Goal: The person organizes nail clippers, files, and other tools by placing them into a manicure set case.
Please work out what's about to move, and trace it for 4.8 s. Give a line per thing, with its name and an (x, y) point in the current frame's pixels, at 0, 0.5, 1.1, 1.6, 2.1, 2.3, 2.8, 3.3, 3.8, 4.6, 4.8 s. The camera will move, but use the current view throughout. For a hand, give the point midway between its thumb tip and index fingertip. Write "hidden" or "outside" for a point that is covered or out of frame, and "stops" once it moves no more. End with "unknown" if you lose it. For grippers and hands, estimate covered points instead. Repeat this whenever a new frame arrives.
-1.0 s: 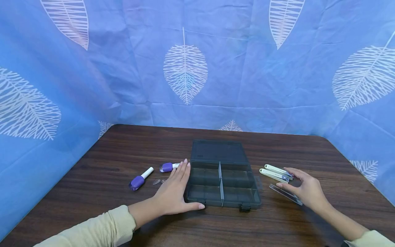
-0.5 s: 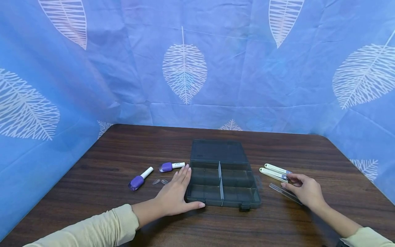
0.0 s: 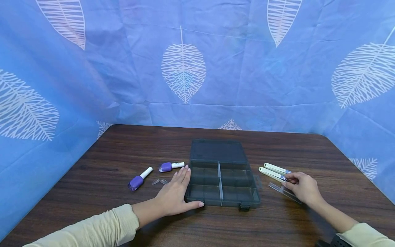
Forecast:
cream nail clipper: (273, 174) (274, 175) (267, 165) (246, 166) (235, 169) stops
right hand: (290, 181) (291, 180) (284, 170) (263, 168) (248, 168) (247, 169) (247, 173) (256, 164) (291, 169) (294, 175) (295, 174)

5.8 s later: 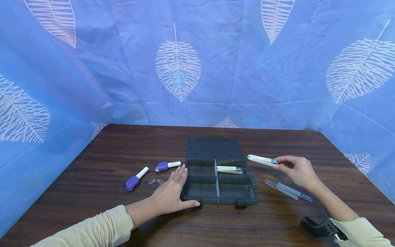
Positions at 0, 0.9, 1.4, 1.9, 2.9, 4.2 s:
cream nail clipper: (263, 161) (230, 167) (230, 171) stops
right hand: (280, 164) (246, 169) (244, 173) (243, 172) (290, 187) (294, 196)

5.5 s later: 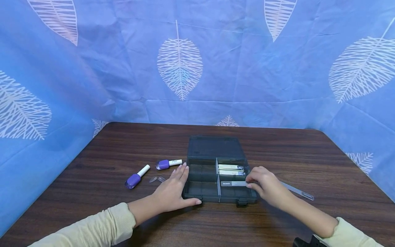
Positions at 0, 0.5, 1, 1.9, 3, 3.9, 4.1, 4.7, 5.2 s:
clear glass nail file: (296, 191) (296, 191) (296, 191) (296, 191) (297, 192) (291, 186) (287, 183) (269, 175) (248, 179)
right hand: (251, 186) (248, 189) (247, 186) (288, 187) (312, 197) (306, 193) (303, 190) (284, 180) (264, 183)

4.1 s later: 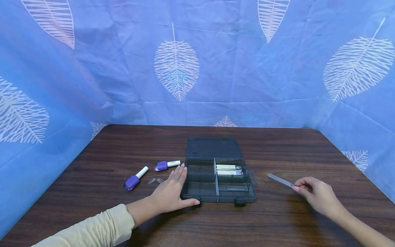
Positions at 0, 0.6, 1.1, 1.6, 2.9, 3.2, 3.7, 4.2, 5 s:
clear glass nail file: (284, 182) (266, 174) (246, 178) (234, 187) (233, 192) stops
right hand: (300, 188) (281, 179) (261, 182) (248, 188) (245, 172) (251, 182) (251, 184) (251, 185) unknown

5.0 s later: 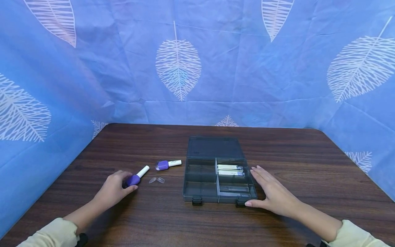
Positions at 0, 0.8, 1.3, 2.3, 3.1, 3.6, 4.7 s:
purple nail polish bottle: (137, 178) (139, 176) (154, 166) (196, 176) (204, 186) (201, 184) (201, 184)
left hand: (140, 182) (137, 181) (151, 170) (193, 177) (200, 187) (203, 180) (170, 163)

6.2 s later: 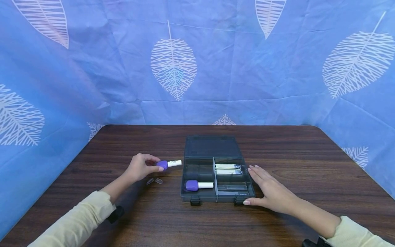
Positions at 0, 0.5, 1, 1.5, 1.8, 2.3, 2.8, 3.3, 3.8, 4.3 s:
purple nail polish bottle: (168, 164) (176, 164) (187, 171) (200, 185) (200, 188) (200, 192) stops
left hand: (165, 165) (173, 166) (184, 173) (199, 185) (200, 188) (199, 190) (197, 185) (176, 166) (159, 174) (154, 183)

